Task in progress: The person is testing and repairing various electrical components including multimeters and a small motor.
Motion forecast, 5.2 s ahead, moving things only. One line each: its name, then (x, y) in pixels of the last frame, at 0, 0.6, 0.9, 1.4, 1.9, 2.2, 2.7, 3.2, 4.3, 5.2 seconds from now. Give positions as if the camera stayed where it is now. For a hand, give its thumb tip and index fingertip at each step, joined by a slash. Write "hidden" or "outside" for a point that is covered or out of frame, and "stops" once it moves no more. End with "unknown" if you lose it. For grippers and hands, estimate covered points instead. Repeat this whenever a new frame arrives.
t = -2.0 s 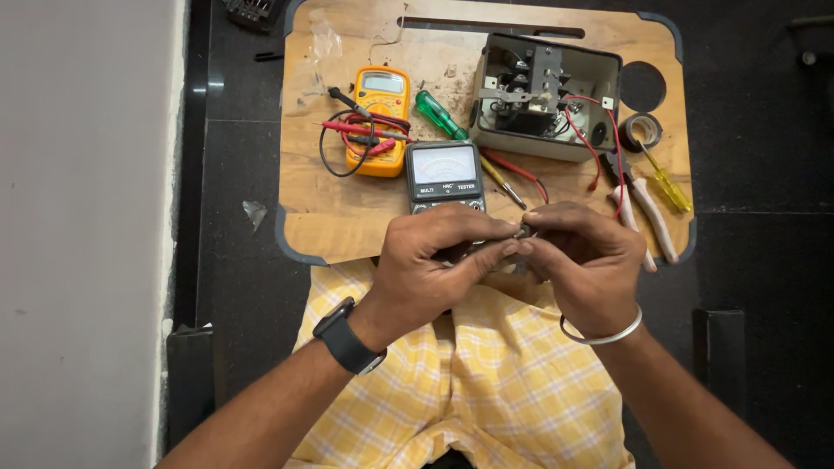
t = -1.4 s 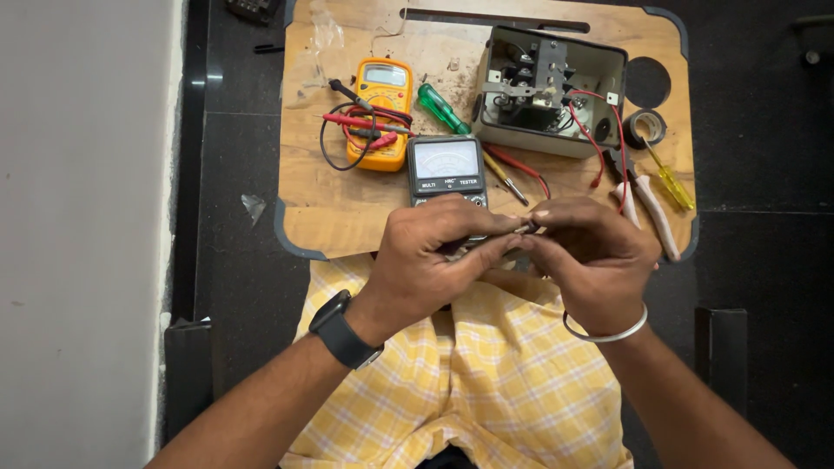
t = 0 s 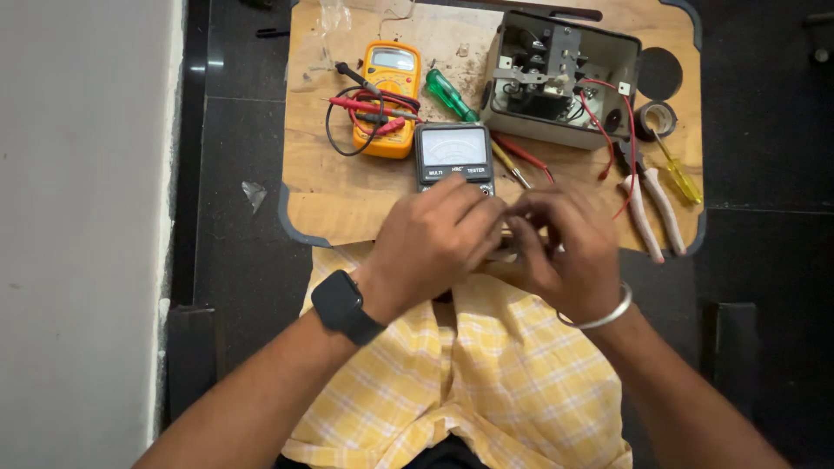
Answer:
black test lead wire with plug: (506, 224) (496, 204) (500, 208) (504, 232) (509, 234) (511, 228) (511, 230) (510, 225) (515, 218) (488, 211)
left hand: (497, 226)/(496, 208) (459, 207)/(460, 199) (481, 220)/(488, 186) (497, 237)/(496, 225) (492, 236)/(494, 223) (496, 236)/(497, 222) (501, 246)/(505, 226) (496, 233)/(500, 218) (504, 241)/(504, 222) (480, 208)/(473, 199)
right hand: (515, 217)/(520, 208) (498, 212)/(500, 208) (512, 211)/(522, 201) (521, 221)/(518, 227) (540, 223)/(536, 231) (517, 242)/(526, 220) (522, 214)/(520, 242) (519, 227)/(530, 210) (522, 221)/(525, 220) (522, 196)/(527, 208)

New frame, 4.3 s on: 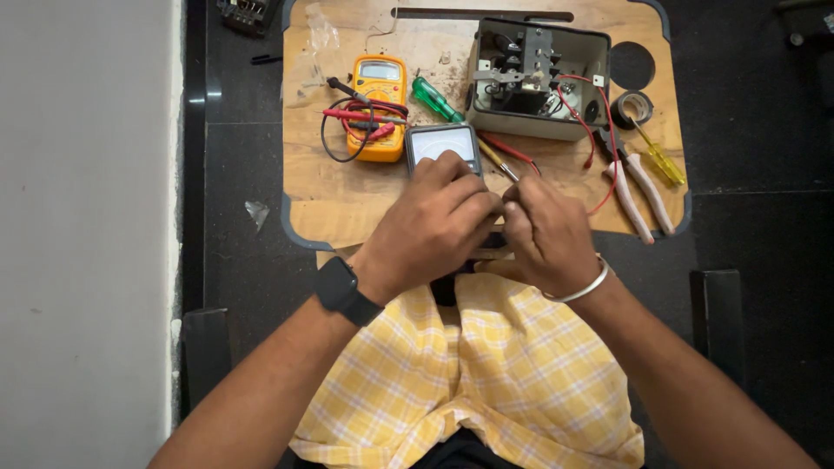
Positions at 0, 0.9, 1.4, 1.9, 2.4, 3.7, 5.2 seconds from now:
black test lead wire with plug: (503, 203) (478, 201) (477, 189) (525, 182) (525, 187) (518, 195) (473, 212)
left hand: (494, 225)/(492, 207) (469, 196)/(462, 188) (465, 183)/(457, 173) (512, 182)/(508, 171) (513, 196)/(509, 179) (507, 205)/(502, 192) (471, 163)/(475, 150)
right hand: (510, 206)/(513, 205) (510, 185)/(516, 197) (496, 204)/(481, 188) (540, 188)/(534, 170) (534, 195)/(533, 173) (528, 195)/(529, 179) (645, 154)/(655, 134)

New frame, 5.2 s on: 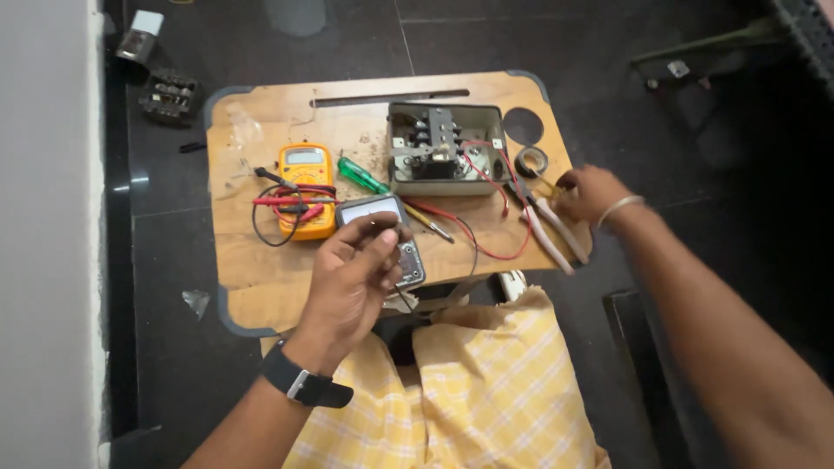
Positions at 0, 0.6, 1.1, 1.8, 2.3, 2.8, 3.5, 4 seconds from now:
black test lead wire with plug: (399, 280) (395, 285) (421, 241) (418, 248) (419, 249) (424, 254) (420, 261) (428, 267)
yellow tester screwdriver: (558, 191) (467, 235) (456, 248) (454, 256) (455, 257) (460, 267) (456, 278) (461, 286)
left hand: (389, 235)/(392, 222) (401, 224)/(406, 227) (415, 238)/(420, 231) (416, 245)/(423, 239) (418, 248)/(420, 236) (415, 254)/(410, 246) (411, 258)/(412, 253) (418, 267)/(417, 262)
right hand: (558, 198)/(563, 180) (469, 232)/(463, 215) (453, 254)/(449, 233) (452, 259)/(450, 243) (458, 261)/(456, 245) (467, 270)/(469, 288) (463, 283)/(465, 301) (469, 286)/(468, 312)

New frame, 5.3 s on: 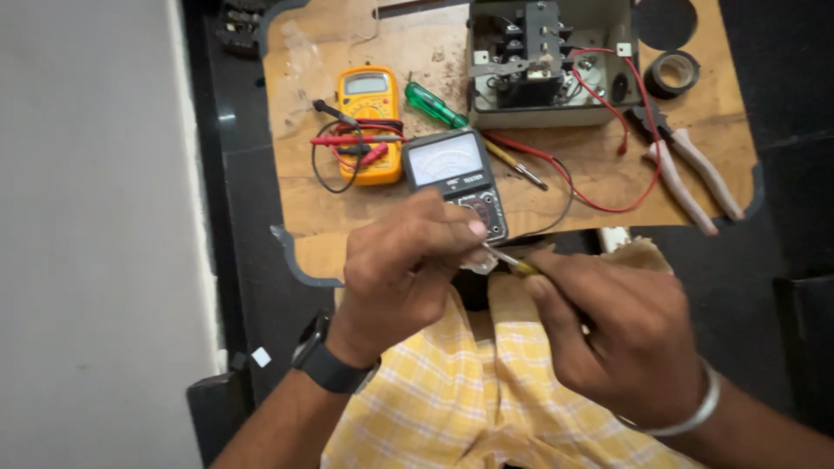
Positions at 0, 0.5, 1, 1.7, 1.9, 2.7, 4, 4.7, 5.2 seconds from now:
black test lead wire with plug: (485, 244) (485, 247) (523, 261) (513, 270) (511, 264) (472, 227) (468, 242) (459, 227) (459, 224)
yellow tester screwdriver: (528, 270) (534, 271) (593, 257) (606, 285) (602, 275) (544, 255) (529, 249) (518, 248) (517, 243)
left hand: (477, 241)/(473, 232) (486, 248)/(471, 236) (522, 277)/(507, 249) (522, 289)/(521, 252) (503, 267)/(515, 242) (450, 228)/(465, 200) (437, 231)/(463, 214) (425, 229)/(455, 206) (425, 229)/(455, 205)
right hand: (534, 279)/(533, 257) (542, 280)/(548, 262) (539, 274)/(525, 259) (533, 283)/(540, 264) (545, 274)/(554, 251) (533, 255)/(562, 251) (521, 271)/(556, 259) (519, 261)/(533, 251) (517, 260)/(533, 251)

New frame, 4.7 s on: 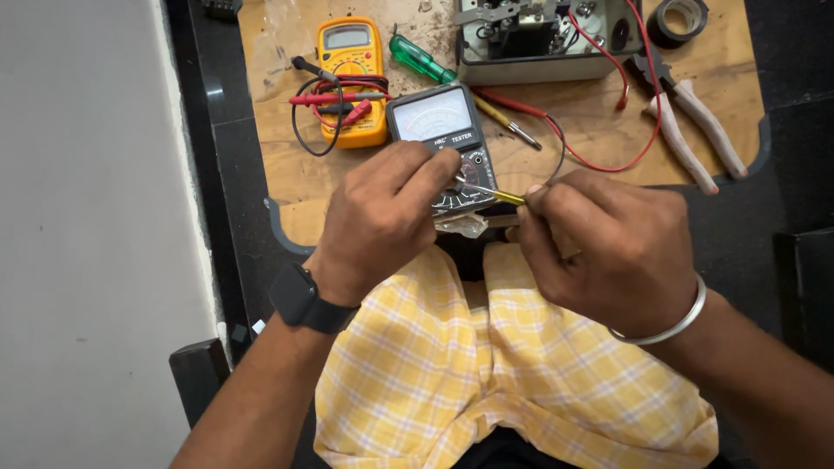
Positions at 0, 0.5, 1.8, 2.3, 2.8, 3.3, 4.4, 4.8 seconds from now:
black test lead wire with plug: (457, 180) (458, 177) (463, 160) (472, 169) (477, 174) (479, 175) stops
yellow tester screwdriver: (520, 201) (520, 196) (565, 175) (560, 196) stops
left hand: (421, 184)/(453, 156) (422, 184)/(453, 156) (439, 169)/(460, 141) (451, 167)/(472, 147) (461, 170)/(479, 156) (464, 170)/(482, 158) stops
right hand: (521, 215)/(537, 203) (519, 214)/(537, 204) (550, 175)/(573, 169) (546, 190)/(572, 190) (542, 194)/(572, 189) (543, 195)/(575, 192) (555, 202)/(579, 195) (549, 200)/(579, 193)

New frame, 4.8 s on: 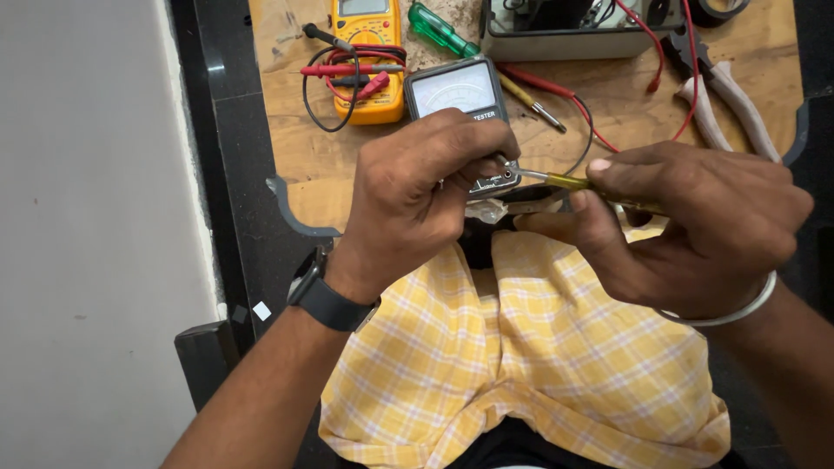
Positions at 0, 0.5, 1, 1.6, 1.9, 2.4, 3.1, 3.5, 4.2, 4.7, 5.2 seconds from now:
black test lead wire with plug: (503, 162) (498, 166) (493, 168) (489, 159) (490, 156) (493, 172) (496, 130) (492, 134) (493, 137) (495, 142) (495, 146)
yellow tester screwdriver: (586, 186) (575, 187) (565, 188) (559, 182) (559, 180) (578, 203) (606, 162) (603, 164) (595, 162) (598, 171) (586, 177)
left hand: (479, 158)/(503, 144) (461, 159)/(493, 131) (448, 169)/(484, 137) (449, 163)/(481, 132) (452, 164)/(482, 129) (454, 158)/(487, 131) (493, 134)/(508, 110) (483, 127)/(508, 143) (466, 131)/(502, 155) (468, 140)/(500, 175) (467, 143)/(503, 179)
right hand: (574, 186)/(607, 178) (571, 190)/(602, 181) (569, 198)/(590, 187) (563, 186)/(580, 178) (563, 183)/(580, 173) (596, 209)/(593, 185) (591, 187)/(597, 160) (603, 177)/(600, 168) (591, 175)/(619, 144) (590, 189)/(616, 156) (580, 195)/(608, 163)

